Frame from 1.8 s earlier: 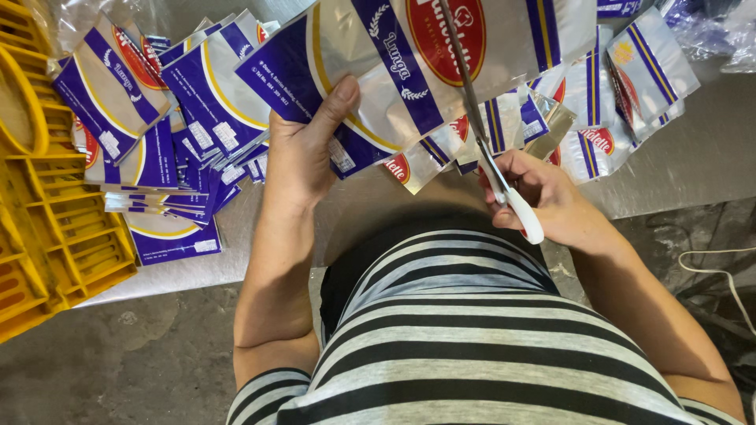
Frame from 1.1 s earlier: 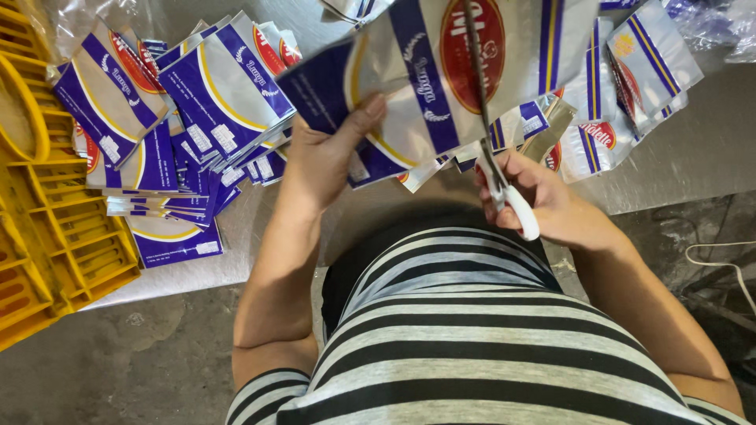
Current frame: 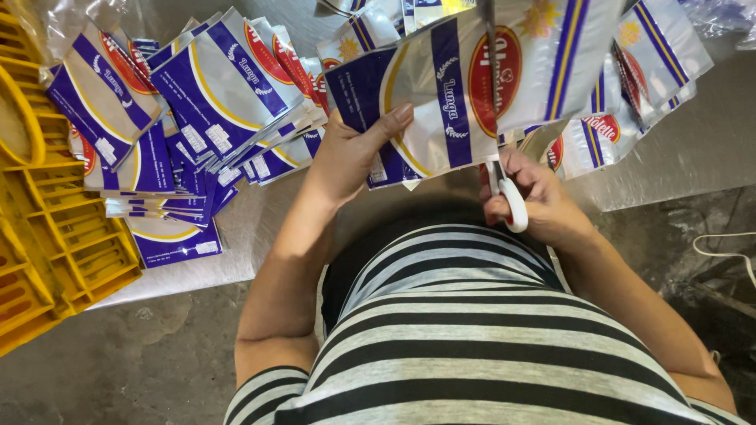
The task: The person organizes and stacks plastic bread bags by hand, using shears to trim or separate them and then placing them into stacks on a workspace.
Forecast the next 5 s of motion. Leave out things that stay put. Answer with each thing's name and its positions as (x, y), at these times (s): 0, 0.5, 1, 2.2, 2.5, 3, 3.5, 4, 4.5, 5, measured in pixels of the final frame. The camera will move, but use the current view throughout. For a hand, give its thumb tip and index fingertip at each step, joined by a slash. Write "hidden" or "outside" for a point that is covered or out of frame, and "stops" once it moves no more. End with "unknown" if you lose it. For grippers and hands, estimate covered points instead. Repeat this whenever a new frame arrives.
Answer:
scissors with white and red handles: (496, 159) (563, 112) (654, 101) (670, 104) stops
bunch of silver and blue bread bags: (431, 100) (340, 82) (186, 84) (209, 94) stops
bunch of silver and blue bread bags: hidden (472, 33) (472, 33) (471, 2) outside outside outside (578, 26) outside (584, 193)
left hand: (405, 114)/(411, 106) (330, 97)/(331, 90) (203, 104)/(77, 78) (425, 8)/outside (418, 4)/outside (443, 36)/outside (460, 5)/outside outside outside (472, 190)/(527, 163)
right hand: (490, 207)/(488, 177) (543, 202)/(539, 155) (643, 161)/(683, 127) (531, 79)/(541, 23) (523, 7)/outside outside outside (597, 33)/outside outside (563, 207)/(579, 139)

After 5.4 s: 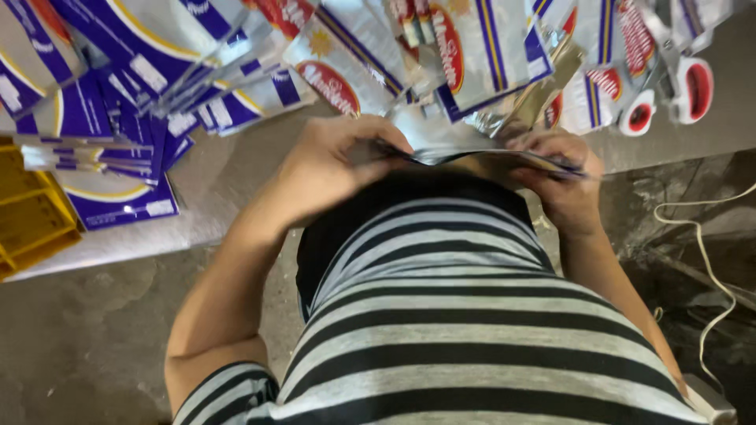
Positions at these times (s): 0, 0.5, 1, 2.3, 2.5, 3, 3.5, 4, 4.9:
scissors with white and red handles: (667, 53) (667, 53) (667, 53) (667, 53) (667, 53) (655, 58) (672, 68) (580, 148) (518, 114)
bunch of silver and blue bread bags: (484, 153) (464, 143) (442, 161) (460, 134) (453, 110) (379, 34) outside outside outside
left hand: (392, 168)/(406, 145) (383, 144)/(384, 131) (387, 168)/(395, 153) (398, 141)/(401, 130) (387, 126)/(385, 115) (338, 76)/(332, 51) (323, 16)/outside (308, 3)/outside (361, 29)/(362, 3)
right hand: (515, 177)/(533, 159) (516, 152)/(519, 142) (495, 162)/(494, 148) (521, 148)/(523, 121) (561, 140)/(567, 101) (625, 124)/(679, 82) (652, 126)/(694, 105) (579, 220)/(543, 155) (517, 194)/(502, 138)

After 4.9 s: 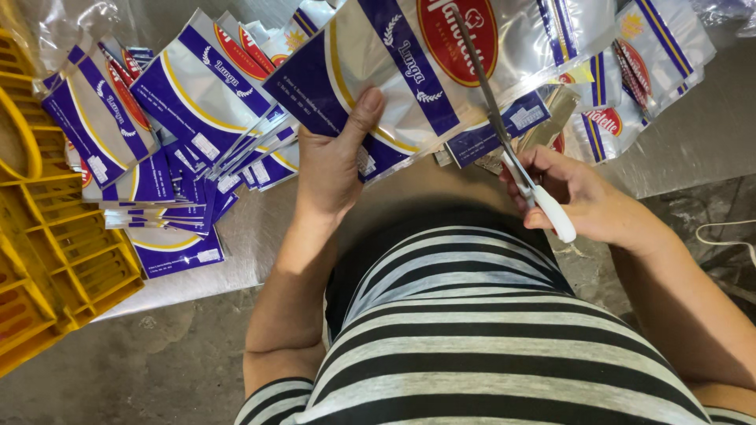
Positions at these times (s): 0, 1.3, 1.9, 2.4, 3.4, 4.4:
scissors with white and red handles: (510, 159) (498, 161) (515, 161) (652, 104) (683, 71) (683, 71)
bunch of silver and blue bread bags: (390, 73) (402, 89) (432, 118) (195, 82) (183, 108) (183, 108)
left hand: (371, 101)/(371, 81) (384, 115)/(383, 101) (416, 132)/(418, 124) (211, 112)/(175, 93) (459, 130)/(462, 76) (467, 101)/(449, 43)
right hand: (523, 227)/(507, 175) (506, 225)/(494, 190) (506, 213)/(503, 189) (610, 155)/(638, 134) outside unknown

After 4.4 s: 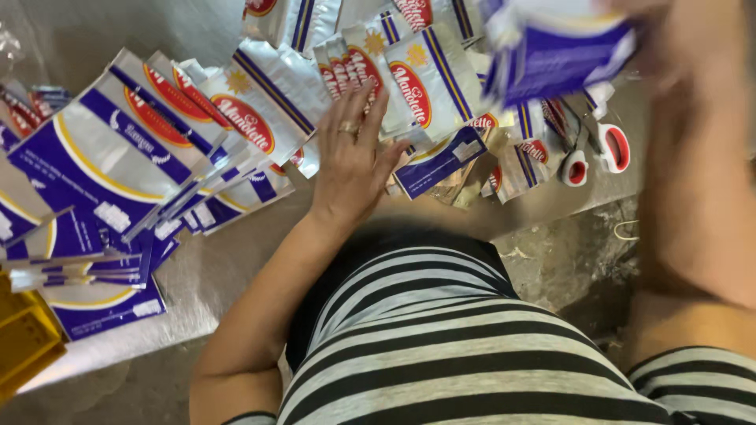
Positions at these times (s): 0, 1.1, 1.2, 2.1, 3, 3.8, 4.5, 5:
bunch of silver and blue bread bags: hidden (460, 88) (469, 84) (454, 108) (446, 147) (413, 213) (418, 204) (394, 203)
left hand: (402, 145)/(381, 96) (364, 123)/(340, 104) (359, 127)/(331, 103) (395, 133)/(377, 150) (399, 178)/(405, 121) (353, 240)/(351, 216) (355, 224)/(361, 209) (346, 229)/(350, 213)

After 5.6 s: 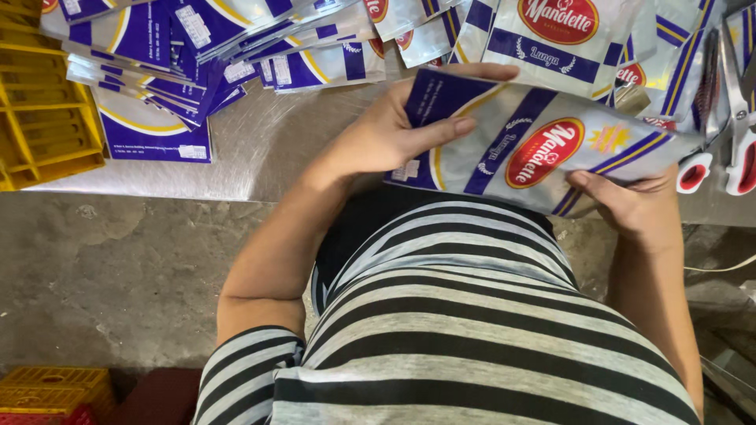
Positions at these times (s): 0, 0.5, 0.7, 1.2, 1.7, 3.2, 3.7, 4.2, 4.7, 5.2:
scissors with white and red handles: (741, 116) (741, 116) (741, 116) (741, 116) (751, 159) (609, 154) (605, 162) (601, 166) (597, 162) (593, 164)
bunch of silver and blue bread bags: (514, 142) (511, 155) (512, 155) (505, 146) (466, 52) outside (511, 3) outside (531, 41) (521, 56)
left hand: (470, 132)/(491, 86) (466, 157)/(481, 120) (466, 151)/(464, 146) (472, 149)/(461, 132) (439, 68)/(436, 43) (499, 16)/outside (504, 25)/outside (507, 23)/outside (528, 68)/(527, 41) (518, 72)/(519, 51)
right hand: (578, 177)/(585, 158) (575, 170)/(583, 157) (578, 175)/(590, 150) (586, 176)/(592, 152) (703, 195)/(750, 171) (579, 240)/(560, 180) (571, 237)/(567, 193) (557, 223)/(570, 197) (560, 235)/(554, 183) (556, 234)/(553, 187)

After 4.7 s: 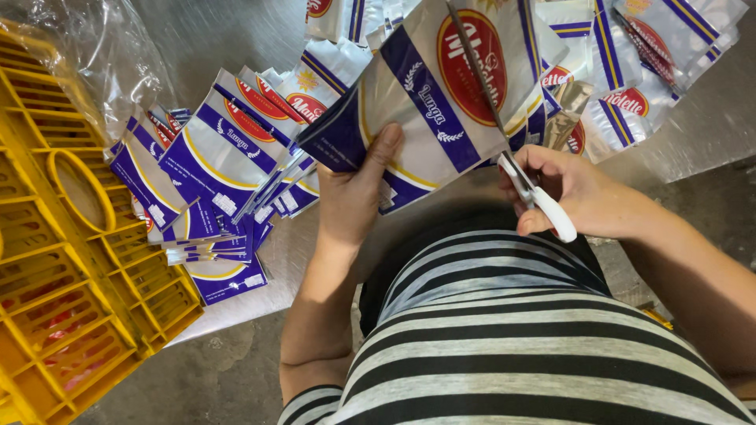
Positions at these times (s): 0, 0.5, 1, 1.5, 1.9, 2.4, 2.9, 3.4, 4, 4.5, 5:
scissors with white and red handles: (510, 165) (506, 169) (519, 181) (627, 106) (697, 72) (682, 59) stops
bunch of silver and blue bread bags: (408, 106) (411, 116) (430, 132) (245, 135) (207, 151) stops
thick stack of silver and blue bread bags: (529, 118) (529, 118) (529, 118) (529, 118) (529, 118) (529, 118) (439, 103) (456, 106) (455, 109) (473, 98) (476, 98)
shiny gold foil bag piece: hidden hidden hidden (492, 47) (492, 47) (491, 39) outside outside stops
left hand: (396, 136)/(390, 117) (396, 139)/(393, 124) (418, 150)/(417, 137) (252, 150)/(211, 142) (217, 153)/(129, 157) (443, 128)/(387, 100) (433, 128)/(404, 109) (434, 118)/(418, 114) (427, 117)/(400, 113) (417, 92)/(394, 70) (416, 80)/(399, 75)
right hand: (520, 235)/(505, 189) (514, 236)/(503, 193) (505, 221)/(519, 198) (595, 171)/(613, 124) (677, 124)/(723, 90) (508, 13)/outside (551, 62)/(559, 44) (495, 92)/(521, 54) (503, 78)/(508, 65) (529, 57)/(528, 42) (528, 60)/(533, 38)

